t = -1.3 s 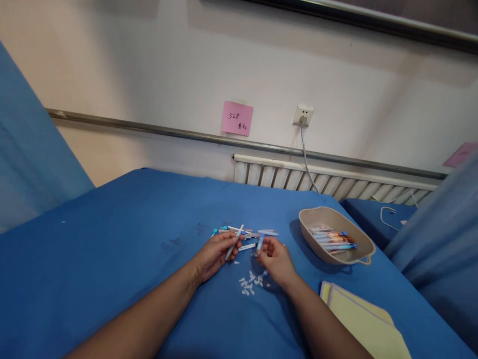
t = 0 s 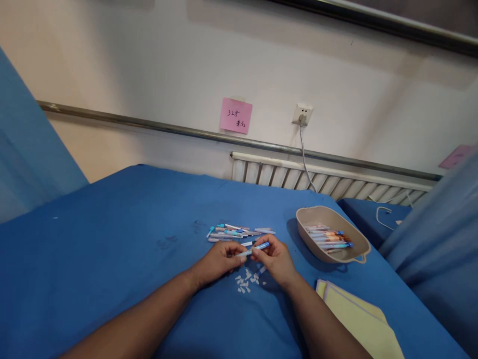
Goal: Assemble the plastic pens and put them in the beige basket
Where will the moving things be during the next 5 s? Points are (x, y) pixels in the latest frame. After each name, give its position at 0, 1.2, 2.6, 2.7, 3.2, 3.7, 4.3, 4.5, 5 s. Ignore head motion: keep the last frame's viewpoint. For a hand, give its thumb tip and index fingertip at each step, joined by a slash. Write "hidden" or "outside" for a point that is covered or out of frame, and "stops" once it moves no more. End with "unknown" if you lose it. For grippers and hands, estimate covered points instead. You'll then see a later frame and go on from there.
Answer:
light blue pen (grip section with refill): (246, 253) (244, 244) (212, 215) (206, 215) (204, 217) (210, 221) (238, 243) (239, 243) (248, 247)
left hand: (249, 259)/(250, 259) (245, 249)/(241, 242) (215, 217)/(219, 221) (214, 217)/(213, 222) (209, 221)/(209, 223) (217, 228)/(216, 227) (249, 252)/(244, 251) (246, 243)/(246, 251) (248, 249)/(244, 259)
right hand: (252, 249)/(257, 246) (257, 242)/(262, 240) (271, 234)/(271, 234) (269, 236)/(270, 235) (261, 243)/(261, 243) (258, 245)/(257, 243) (246, 256)/(248, 253) (262, 240)/(263, 241) (267, 236)/(269, 235)

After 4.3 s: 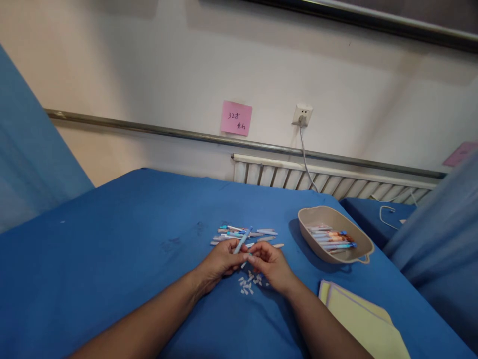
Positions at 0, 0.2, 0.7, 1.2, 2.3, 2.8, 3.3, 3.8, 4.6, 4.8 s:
light blue pen (grip section with refill): (240, 244) (241, 244) (251, 248) (252, 251) (269, 222) (336, 207) (331, 216) (329, 221) hidden hidden
left hand: (252, 254)/(247, 252) (249, 244)/(249, 252) (251, 250)/(247, 260) (252, 251)/(248, 263) (272, 229)/(268, 232) (331, 212)/(326, 212) (331, 218)/(327, 213) (333, 219)/(328, 216) (206, 251)/(207, 250) (208, 251)/(209, 251)
right hand: (248, 257)/(250, 255) (265, 242)/(265, 243) (269, 237)/(271, 236) (267, 238)/(269, 240) (271, 249)/(258, 253) unknown

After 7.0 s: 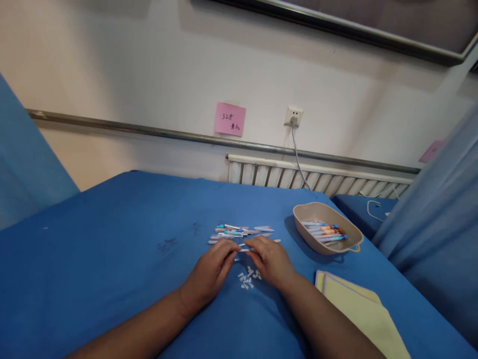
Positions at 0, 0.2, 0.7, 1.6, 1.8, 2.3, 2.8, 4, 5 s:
white pen refill: (245, 247) (265, 226) (280, 224) (280, 229) (275, 230) (276, 230) (272, 232) (253, 233) (250, 232)
translucent grey pen grip section: (255, 249) (255, 249) (251, 242) (248, 241) (245, 239) (250, 244) (250, 246) (241, 248) (240, 251)
left hand: (236, 256)/(242, 252) (243, 250)/(248, 239) (248, 245)/(250, 244) (251, 238)/(246, 235) (251, 237)/(248, 237) (256, 247)/(261, 241) (256, 249)/(261, 244) (250, 241)/(256, 243) (249, 239)/(255, 243)
right hand: (249, 253)/(242, 247) (267, 232)/(262, 235) (280, 222)/(272, 227) (280, 226)/(275, 229) (277, 227)/(271, 231) (280, 227)/(272, 231) (272, 230)/(267, 238) (266, 258)/(264, 255) (262, 244)/(261, 243)

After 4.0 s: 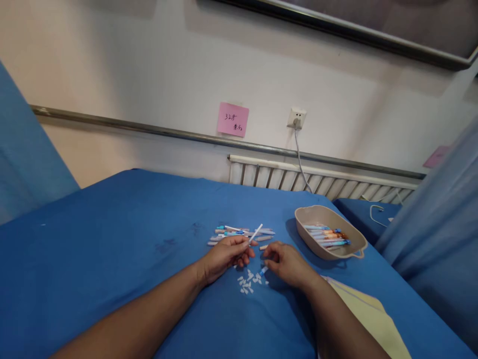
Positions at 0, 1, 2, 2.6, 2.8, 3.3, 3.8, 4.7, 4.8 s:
white pen refill: (254, 235) (251, 234) (273, 235) stops
translucent grey pen grip section: (241, 250) (240, 254) (243, 244) (240, 240) (242, 242) (233, 239) (237, 241) (236, 243) (235, 244)
left hand: (251, 243)/(257, 245) (250, 241)/(256, 245) (249, 238)/(250, 245) (243, 232)/(249, 236) (245, 233)/(249, 237) (245, 245)/(242, 245) stops
right hand: (267, 262)/(265, 259) (263, 247)/(262, 245) (283, 229)/(282, 235) stops

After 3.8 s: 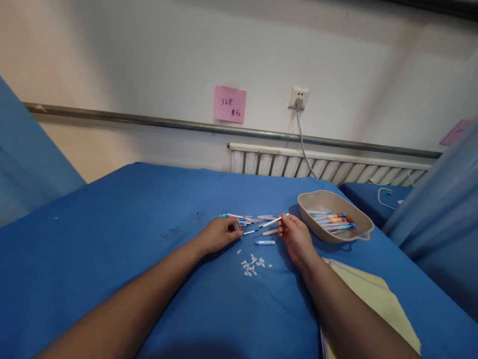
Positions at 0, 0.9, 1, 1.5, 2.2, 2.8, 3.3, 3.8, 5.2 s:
white pen refill: (273, 221) (273, 221) (275, 222) (277, 219) (277, 217) (270, 220) (265, 226) (262, 231) (266, 227)
translucent grey pen grip section: hidden hidden hidden (258, 229) (256, 228) (237, 230) (230, 234) stops
left hand: (244, 233)/(241, 236) (243, 233)/(243, 234) (243, 233)/(243, 233) (261, 238)/(256, 235) (258, 235)/(259, 232) (250, 231)/(246, 238) (245, 239)/(241, 239) (246, 241)/(242, 241) (243, 237)/(240, 239)
right hand: (282, 214)/(282, 221) (282, 214)/(281, 221) (282, 214)/(281, 221) (284, 212)/(283, 219) (285, 210)/(284, 217) (279, 213)/(277, 219) (275, 219)/(272, 225) (271, 222)/(269, 228) (276, 220)/(274, 226)

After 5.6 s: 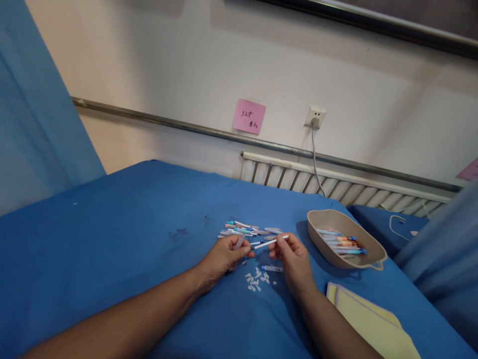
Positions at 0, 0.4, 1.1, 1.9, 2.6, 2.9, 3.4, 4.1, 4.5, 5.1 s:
pale blue pen barrel: (273, 268) (273, 268) (273, 268) (273, 268) (273, 268) (273, 268) (273, 268) (273, 268) (273, 268) (268, 259)
white pen refill: (270, 242) (268, 242) (273, 240) (276, 238) (275, 239) (275, 239) (271, 243) (261, 245) (260, 249) (254, 234)
translucent grey pen grip section: (239, 243) (238, 242) (240, 239) (248, 248) (249, 250) (248, 250) (250, 254) (248, 257) (247, 259) (245, 248)
left hand: (254, 246)/(249, 248) (254, 246)/(249, 248) (252, 238)/(252, 245) (254, 248)/(256, 255) (254, 251)/(255, 259) (254, 251)/(255, 260) (257, 257)/(257, 267) (258, 255)/(260, 264) (259, 256)/(261, 263) (252, 244)/(257, 247)
right hand: (280, 237)/(276, 243) (274, 238)/(271, 242) (276, 236)/(276, 239) (281, 234)/(279, 238) (280, 235)/(277, 239) (280, 234)/(277, 239) (274, 238)/(272, 242) (271, 241)/(266, 237) (270, 241)/(265, 241) (272, 261)/(267, 254)

